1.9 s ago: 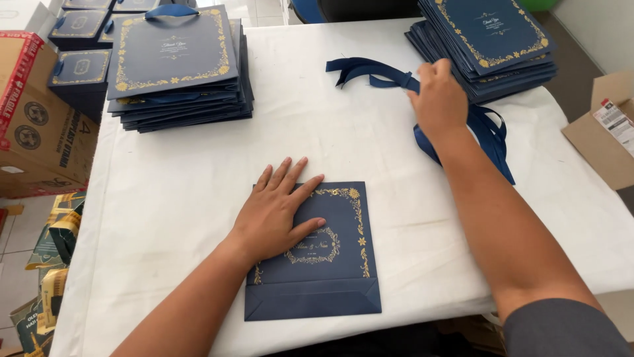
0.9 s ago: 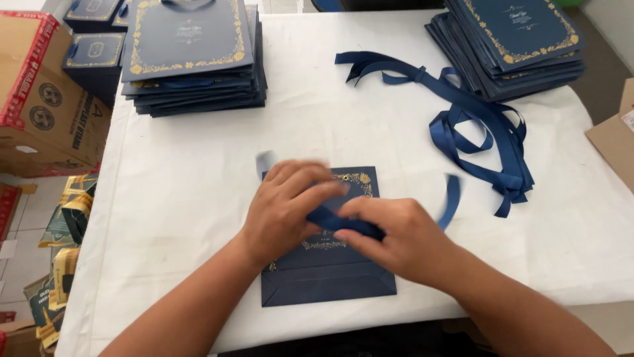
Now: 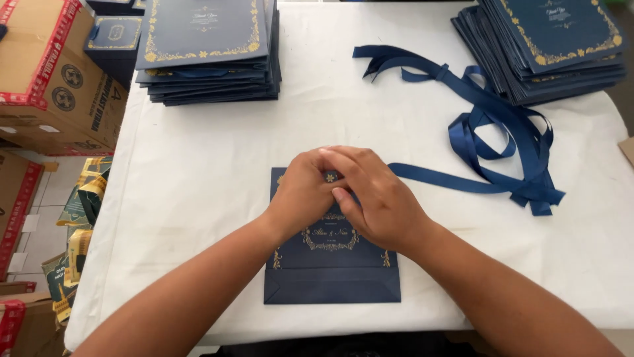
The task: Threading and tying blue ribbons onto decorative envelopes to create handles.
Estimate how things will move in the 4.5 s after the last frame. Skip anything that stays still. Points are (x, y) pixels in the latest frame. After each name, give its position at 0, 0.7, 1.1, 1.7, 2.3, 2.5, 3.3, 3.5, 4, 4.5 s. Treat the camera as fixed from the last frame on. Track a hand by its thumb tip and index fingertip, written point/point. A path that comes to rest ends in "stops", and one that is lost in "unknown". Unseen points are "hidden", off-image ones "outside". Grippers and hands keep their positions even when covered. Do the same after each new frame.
blue satin ribbon strip: (441, 179) (441, 183) (441, 179) (442, 195) (436, 195) (434, 197) (433, 198) (432, 197) (434, 195) (442, 196)
left hand: (350, 178)/(358, 182) (347, 170)/(344, 144) (347, 180)/(346, 169) (340, 179)/(343, 174) (342, 180)/(344, 178) (343, 182)/(347, 177) (331, 181)/(341, 170) (337, 180)/(341, 181) (341, 171)/(342, 179) (337, 196)/(338, 171)
right hand: (338, 187)/(323, 154) (349, 179)/(354, 178) (350, 176)/(354, 184) (350, 176)/(350, 175) (350, 179)/(345, 179) (354, 178)/(348, 179) (353, 174)/(351, 176) (353, 174)/(352, 177) (352, 178)/(349, 177) (361, 171)/(360, 173)

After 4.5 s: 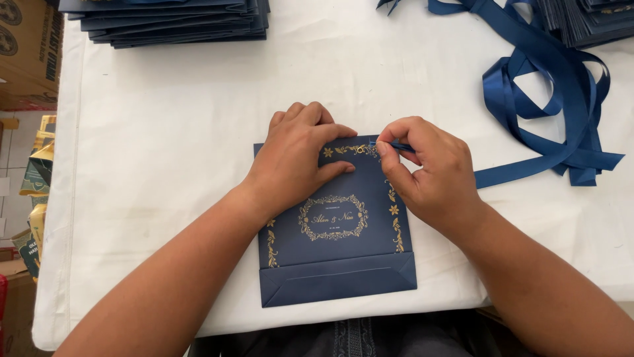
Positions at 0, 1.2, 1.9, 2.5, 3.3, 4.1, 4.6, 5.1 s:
navy paper gift envelope with gold floral border: (333, 217) (345, 244) (343, 241) (344, 240) (340, 239) (387, 247) stops
blue satin ribbon strip: (493, 177) (470, 182) (451, 169) (418, 172) (368, 98) (360, 172) (404, 139) (443, 132)
left hand: (347, 169)/(348, 137) (337, 157)/(338, 168) (307, 122)/(317, 115) (313, 145)/(329, 135) (334, 100)/(341, 110) (363, 140)/(375, 119) (357, 130)/(355, 121) (363, 177)/(367, 164)
right hand: (382, 140)/(380, 143) (356, 171)/(370, 177) (340, 193)/(355, 162) (397, 184)/(394, 170) (348, 164)/(337, 118) (382, 161)/(382, 101) (429, 108)/(421, 112) (356, 177)/(335, 138)

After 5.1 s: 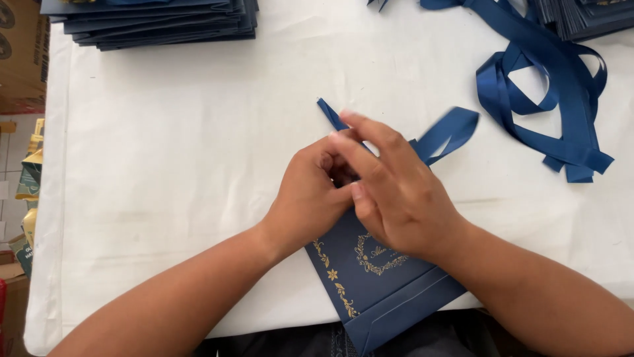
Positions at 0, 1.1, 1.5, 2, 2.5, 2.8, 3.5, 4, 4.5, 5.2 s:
navy paper gift envelope with gold floral border: (382, 246) (382, 246) (382, 246) (382, 246) (382, 246) (382, 246) (382, 246) (382, 246) (389, 247) (392, 228)
blue satin ribbon strip: (449, 131) (459, 136) (462, 139) (451, 134) (449, 131) (459, 135) (462, 134) (460, 140) (451, 149) (457, 145)
left hand: (366, 178)/(370, 165) (357, 145)/(353, 105) (351, 152)/(351, 156) (349, 156)/(356, 157) (351, 161)/(366, 160) (347, 161)/(365, 163) (358, 155)/(355, 169) (343, 186)/(328, 184) (327, 203)/(318, 198) (356, 184)/(332, 191)
right hand: (359, 179)/(337, 139) (367, 157)/(370, 149) (369, 150)/(370, 153) (373, 156)/(370, 156) (382, 152)/(376, 155) (388, 160)/(379, 140) (373, 152)/(372, 151) (380, 155)/(382, 159) (365, 198)/(367, 200) (360, 190)/(364, 191)

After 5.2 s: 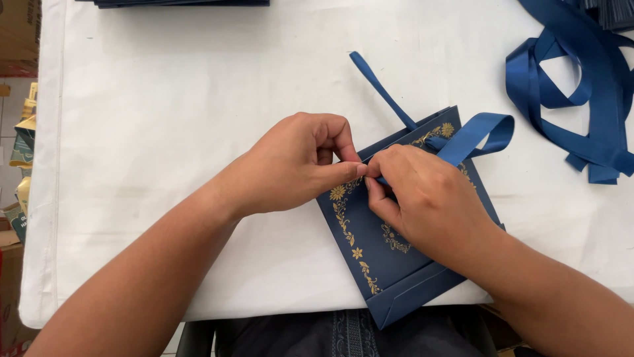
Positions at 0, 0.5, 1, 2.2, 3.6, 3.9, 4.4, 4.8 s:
navy paper gift envelope with gold floral border: (409, 215) (409, 216) (409, 215) (387, 217) (355, 250) (354, 259) (348, 254) (352, 250)
blue satin ribbon strip: (475, 134) (477, 137) (479, 137) (366, 177) (361, 181) (352, 189) (340, 186) (339, 180)
left hand: (367, 169)/(342, 175) (359, 162)/(343, 174) (345, 168)/(359, 167) (224, 25)/(217, 22) (316, 133)/(305, 140) (321, 127)/(298, 141) (314, 103)/(296, 67) (320, 77)/(320, 79)
right hand: (370, 175)/(374, 177) (367, 175)/(376, 176) (366, 178)/(374, 178) (348, 204)/(357, 169) (407, 101)/(414, 107) (420, 98)/(425, 123) (366, 112)/(377, 111) (374, 82)/(404, 12)

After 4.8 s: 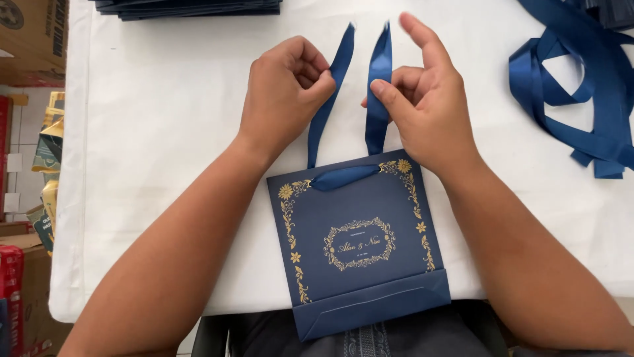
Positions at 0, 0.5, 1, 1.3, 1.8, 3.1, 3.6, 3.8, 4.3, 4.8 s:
blue satin ribbon strip: (345, 177) (344, 177) (344, 174) (347, 175) (361, 132) (364, 128) stops
left hand: (325, 78)/(325, 80) (334, 68)/(323, 91) (341, 73)/(333, 84) (337, 79)/(333, 83) (348, 85)/(347, 88) (357, 76)/(352, 84) (360, 93)/(358, 76) (357, 89)/(356, 86) (360, 85)/(351, 73) (357, 83)/(353, 50)
right hand: (377, 82)/(404, 15) (363, 94)/(369, 56) (382, 83)/(375, 67) (369, 92)/(398, 25) (359, 102)/(366, 105) (360, 97)/(373, 99) (363, 93)/(368, 78) (369, 95)/(366, 80) (372, 89)/(373, 77) (365, 94)/(363, 91)

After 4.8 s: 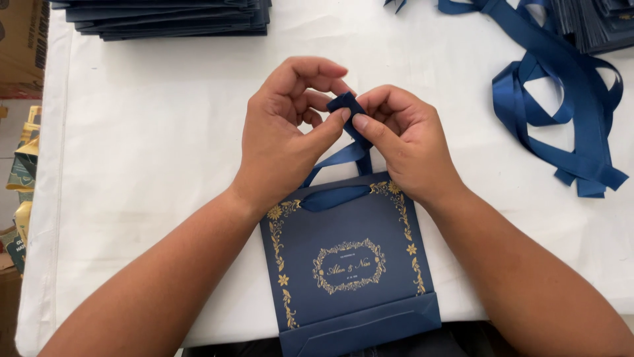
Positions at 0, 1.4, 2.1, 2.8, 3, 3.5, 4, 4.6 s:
left hand: (347, 108)/(343, 75) (355, 116)/(364, 108) (350, 106)/(354, 114) (322, 79)/(319, 94) (321, 78)/(317, 94) (323, 79)/(322, 93) (327, 80)/(328, 91) (325, 79)/(328, 88)
right hand: (356, 116)/(353, 113) (360, 111)/(360, 117) (350, 130)/(353, 128) (344, 140)/(354, 127) (345, 135)/(353, 127) (354, 123)/(364, 119) (350, 119)/(348, 119) (347, 124)/(360, 123)

